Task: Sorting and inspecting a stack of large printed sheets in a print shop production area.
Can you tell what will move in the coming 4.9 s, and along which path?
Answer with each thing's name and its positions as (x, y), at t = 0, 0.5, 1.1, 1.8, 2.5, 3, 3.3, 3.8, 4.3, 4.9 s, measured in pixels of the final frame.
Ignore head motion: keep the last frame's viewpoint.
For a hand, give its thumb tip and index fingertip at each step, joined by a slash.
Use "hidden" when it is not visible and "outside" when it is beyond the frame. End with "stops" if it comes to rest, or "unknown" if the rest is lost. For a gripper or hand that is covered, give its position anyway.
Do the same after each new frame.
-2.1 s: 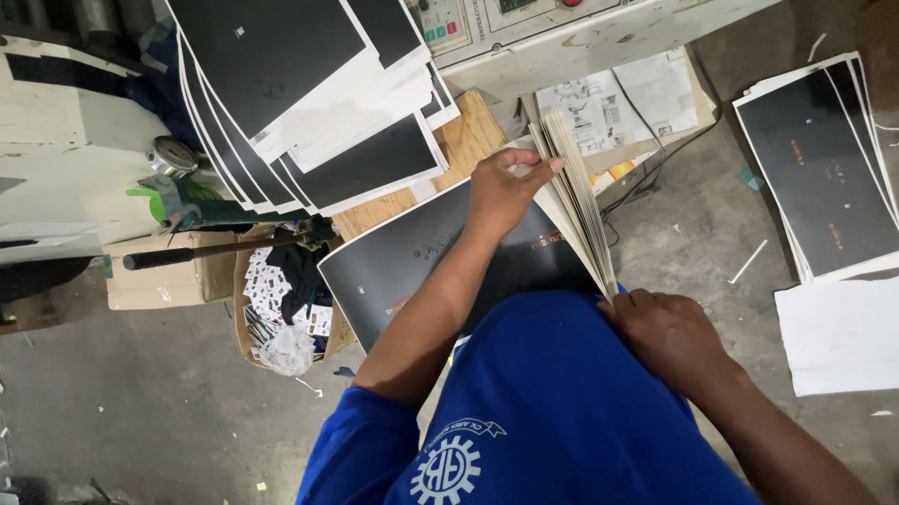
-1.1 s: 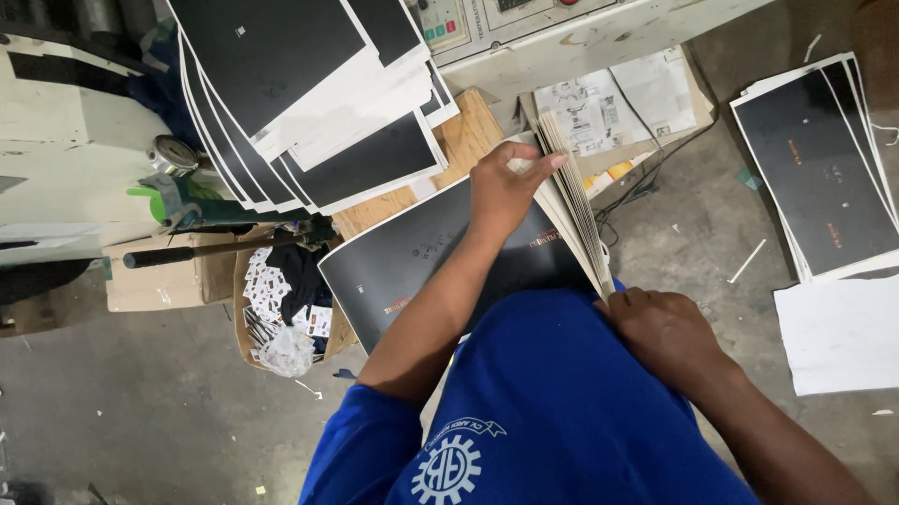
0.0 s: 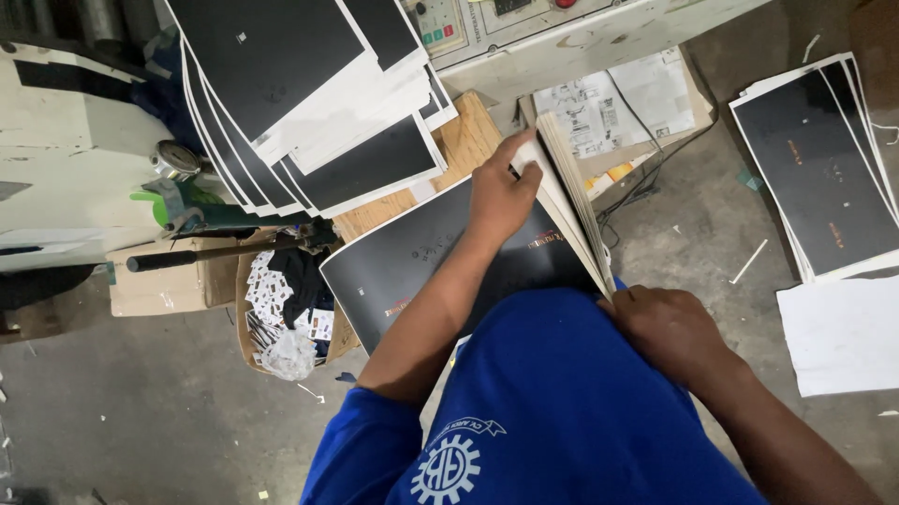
left hand: (530, 164)/(524, 131) (560, 152)/(527, 154) (553, 153)/(518, 126) (560, 158)/(529, 160) (556, 161)/(527, 161) (555, 160)/(528, 161) (549, 159)/(526, 161) (536, 161)/(523, 163) (551, 157)/(532, 158) (546, 155)/(532, 156)

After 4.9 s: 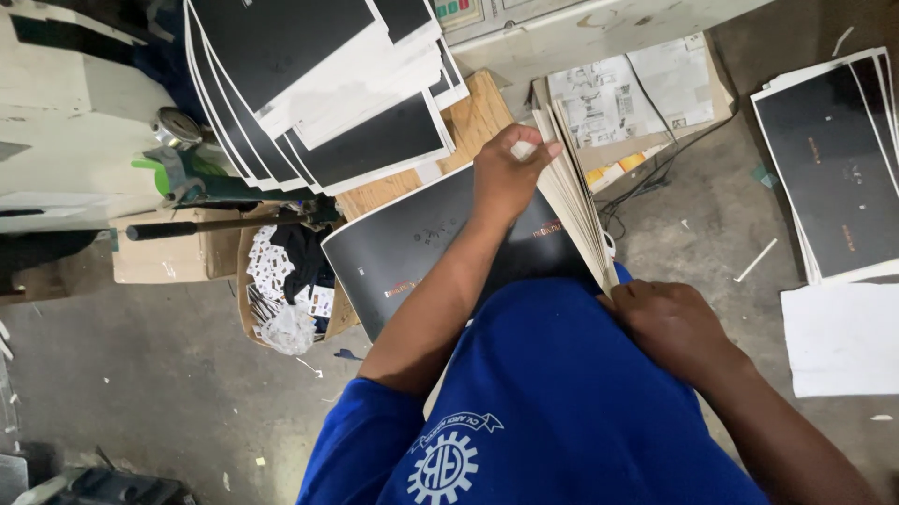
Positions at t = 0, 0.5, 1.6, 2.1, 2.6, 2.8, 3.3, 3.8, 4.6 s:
left hand: (554, 143)/(539, 143) (561, 141)/(543, 139) (574, 142)/(554, 144) (561, 146)/(551, 145) (557, 144)/(548, 144) (551, 145)/(548, 141) (548, 146)/(538, 149) (557, 147)/(544, 155) (563, 147)/(527, 115)

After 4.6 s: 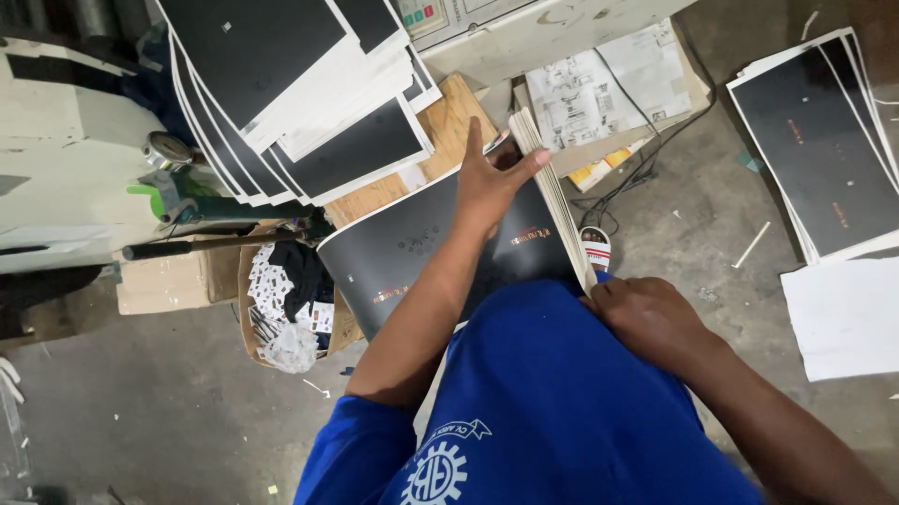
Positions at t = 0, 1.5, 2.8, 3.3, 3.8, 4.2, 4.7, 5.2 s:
thick stack of black printed sheets: (458, 252) (461, 229) (467, 216) (441, 213) (418, 202) (451, 222) (465, 238) (475, 222)
left hand: (541, 146)/(507, 117) (317, 284)/(352, 268) (293, 339)/(287, 330) (310, 329)/(286, 308) (336, 335)/(302, 312) (297, 335)/(295, 341) (340, 300)/(337, 294) (338, 283)/(348, 287)
right hand: (588, 303)/(609, 301) (595, 184)/(593, 167) (691, 136)/(703, 132) (521, 45)/(512, 33) outside (689, 114)/(718, 114) (625, 157)/(640, 146) (647, 138)/(655, 151)

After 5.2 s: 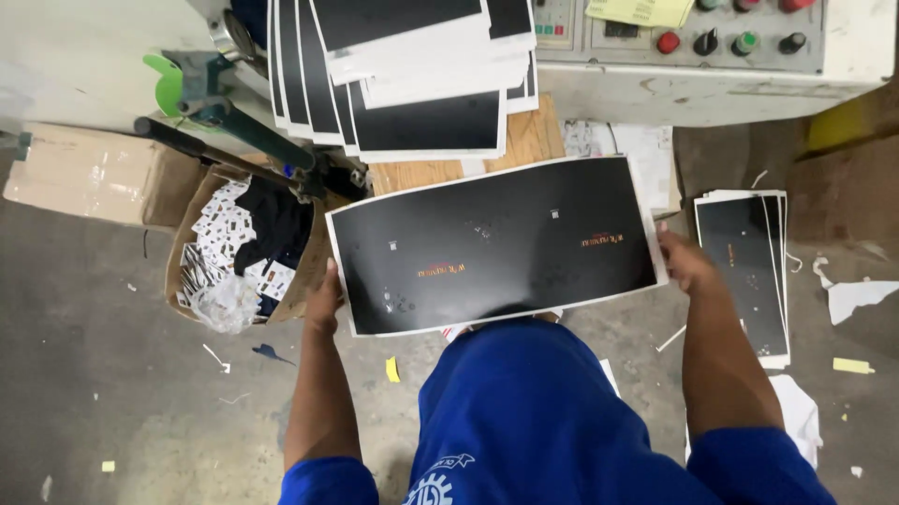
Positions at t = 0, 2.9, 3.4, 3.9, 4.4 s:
thick stack of black printed sheets: (496, 244) (686, 44) stops
left hand: (334, 260)/(334, 269) outside outside (744, 90)/(676, 74) (526, 361)/(529, 384)
right hand: (660, 222)/(656, 237) outside outside outside outside

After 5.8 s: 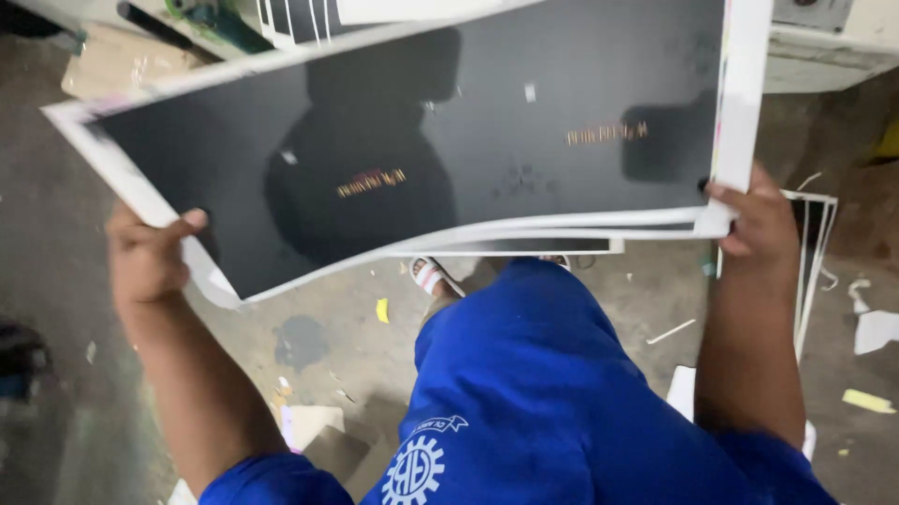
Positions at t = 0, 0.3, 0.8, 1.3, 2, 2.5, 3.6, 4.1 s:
thick stack of black printed sheets: (513, 248) (513, 248) (513, 248) (438, 273) (413, 181) (404, 140) (398, 148) (408, 145)
thin batch of black printed sheets: (442, 147) (435, 193) (432, 197) (448, 196) (426, 202) (423, 184) (414, 202) (424, 201)
left hand: (196, 218)/(173, 211) (249, 220)/(245, 201) (275, 211)/(273, 201) (275, 199)/(281, 184) (211, 250)/(197, 225) (210, 237)/(196, 220) (197, 251)/(192, 246) (218, 249)/(207, 219)
right hand: (722, 198)/(713, 172) (638, 244)/(633, 226) (603, 191)/(602, 197) (627, 206)/(642, 203) (639, 202)/(654, 195) (630, 190)/(643, 169) (640, 208)/(647, 177) (643, 206)/(649, 175)

